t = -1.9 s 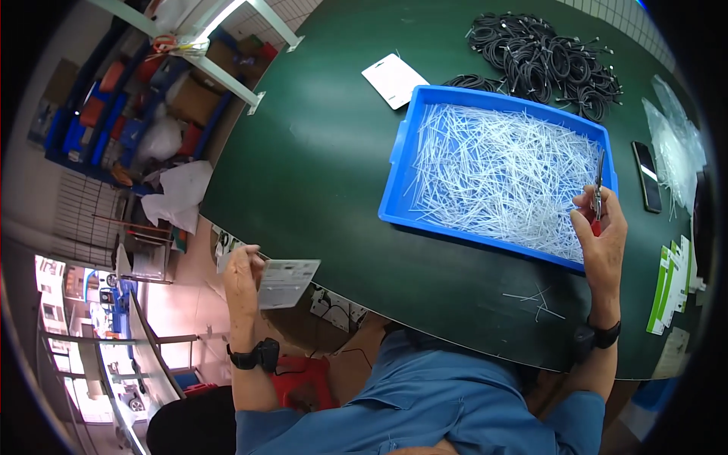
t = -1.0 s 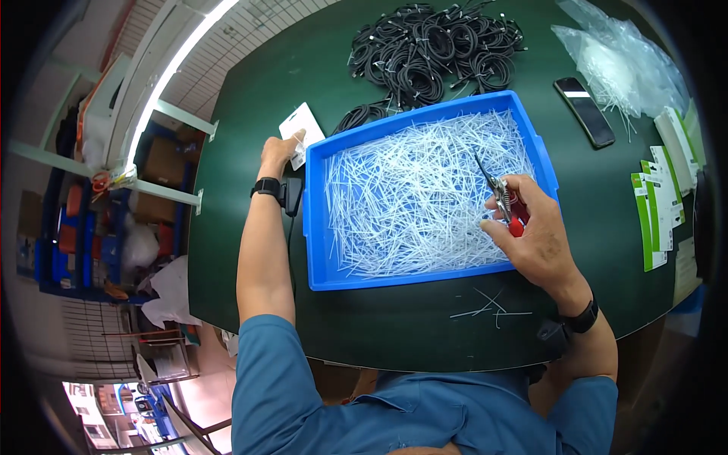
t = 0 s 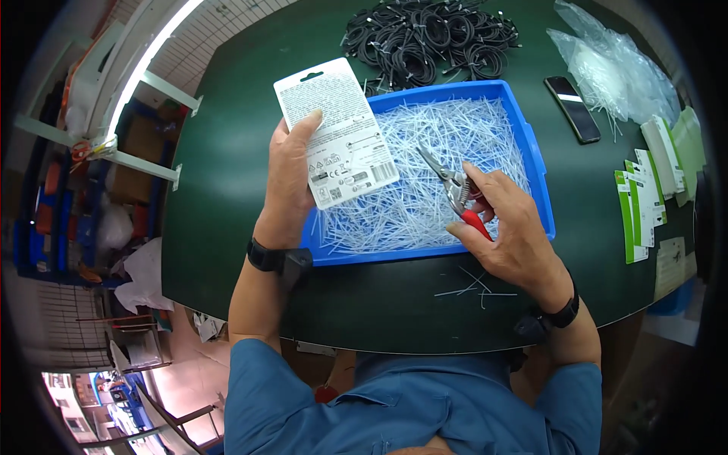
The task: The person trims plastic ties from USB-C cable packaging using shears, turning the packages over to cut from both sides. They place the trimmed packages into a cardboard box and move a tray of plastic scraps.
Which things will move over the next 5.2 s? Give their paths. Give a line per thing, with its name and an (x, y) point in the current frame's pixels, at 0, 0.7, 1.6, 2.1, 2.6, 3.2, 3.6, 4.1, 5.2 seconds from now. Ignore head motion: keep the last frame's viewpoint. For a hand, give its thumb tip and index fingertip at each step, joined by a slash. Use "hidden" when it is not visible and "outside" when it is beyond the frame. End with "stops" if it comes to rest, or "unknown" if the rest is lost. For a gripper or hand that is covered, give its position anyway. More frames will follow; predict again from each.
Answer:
USB-C cable package: (337, 133) (390, 165) (399, 169) (370, 158) (372, 164) (389, 170) (392, 175) (383, 162) (292, 193)
red-handled shears: (457, 190) (455, 191) (457, 198) (446, 215) (443, 218) (432, 220) (431, 224) (438, 211) (414, 243)
left hand: (308, 112)/(322, 104) (368, 147)/(381, 132) (369, 151)/(380, 135) (335, 138)/(351, 127) (333, 148)/(351, 134) (355, 153)/(377, 139) (366, 163)/(385, 145) (368, 147)/(378, 130) (321, 133)/(330, 178)
right hand: (456, 230)/(465, 164) (462, 218)/(465, 159) (459, 226)/(459, 171) (457, 242)/(448, 185) (454, 244)/(445, 189) (441, 247)/(436, 189) (442, 248)/(435, 192) (448, 237)/(448, 176) (436, 274)/(421, 221)

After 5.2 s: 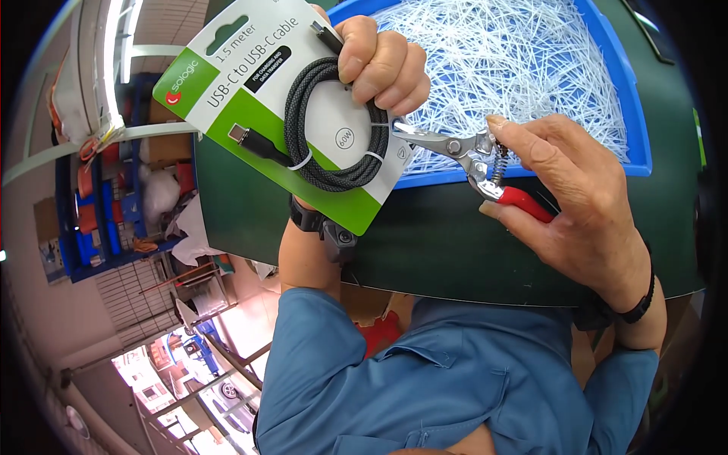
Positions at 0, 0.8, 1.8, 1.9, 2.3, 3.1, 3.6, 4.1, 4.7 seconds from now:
USB-C cable package: (293, 108) (323, 124) (403, 162) (398, 162) (348, 99) (282, 103) (220, 248) (296, 329) (202, 398)
red-handled shears: (480, 159) (496, 148) (544, 214) (548, 216) (557, 195) (568, 70) outside (491, 77) (491, 82)
small white tie clipping: hidden (392, 125) (462, 166) (468, 167) (470, 198) hidden hidden hidden hidden
left hand: (311, 18)/(338, 74) (320, 64)/(345, 76) (440, 134)/(440, 107) (433, 141)/(433, 107) (328, 68)/(344, 66) (264, 42)/(283, 61) (172, 281)/(172, 264) (294, 336)/(290, 331) (211, 413)/(199, 409)
right hand: (510, 204)/(490, 126) (519, 178)/(497, 109) (483, 171)/(497, 160) (485, 165)/(499, 158) (498, 188)/(508, 164) (557, 96)/(563, 43) (523, 2)/outside (478, 64)/(456, 21) (422, 147)/(401, 117)

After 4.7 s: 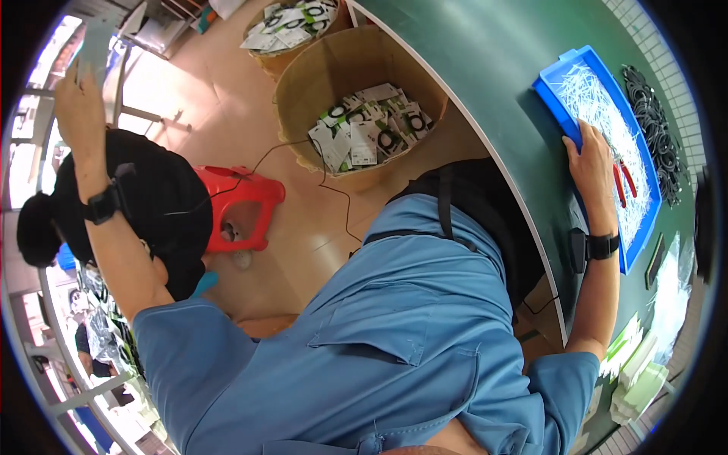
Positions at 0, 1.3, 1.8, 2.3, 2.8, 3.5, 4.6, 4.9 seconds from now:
USB-C cable package: (93, 51) (363, 78) (353, 116) (355, 106) hidden hidden hidden hidden
blue tray of plastic tie scraps: (603, 148) (603, 148) (603, 148) (603, 148) (603, 148) (551, 90) (558, 96) (540, 104)
left hand: (85, 67)/(79, 54) (359, 89)/(353, 75) (359, 126)/(350, 124) (371, 154)/(367, 148) (413, 76)/(398, 65) (495, 99)/(484, 80) (500, 101)/(485, 93) (480, 92)/(466, 91)
right hand: (570, 137)/(579, 120) (577, 145)/(589, 135) (581, 150)/(592, 144) (589, 159)/(597, 160) (579, 166)/(582, 157) (541, 155)/(546, 139) (543, 165)/(549, 145) (529, 180)/(532, 160)

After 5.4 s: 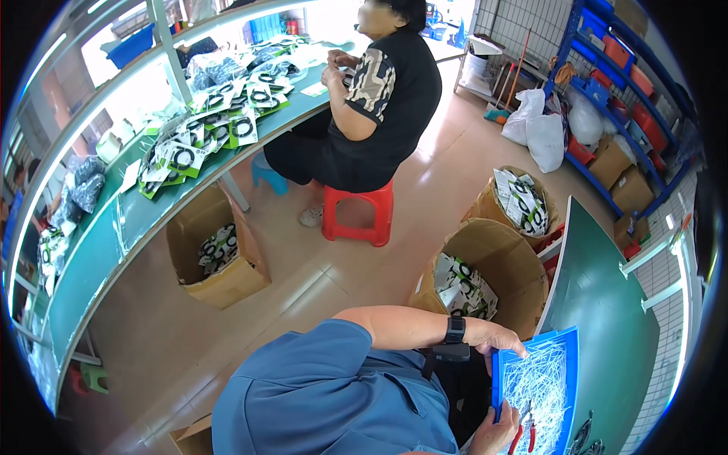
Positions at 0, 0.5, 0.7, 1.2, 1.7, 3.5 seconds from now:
blue tray of plastic tie scraps: (535, 395) (534, 392) (530, 372) (505, 287) (420, 185) hidden
left hand: (528, 355)/(524, 361) (517, 353)/(516, 355) (486, 335)/(501, 334) (404, 250)/(414, 242) (271, 204)/(287, 177) (381, 160)/(384, 143)
right hand: (492, 408)/(506, 402) (498, 413)/(517, 406) (510, 430)/(517, 427) (506, 412)/(513, 409) (470, 405)/(473, 399) (447, 400)/(450, 400)

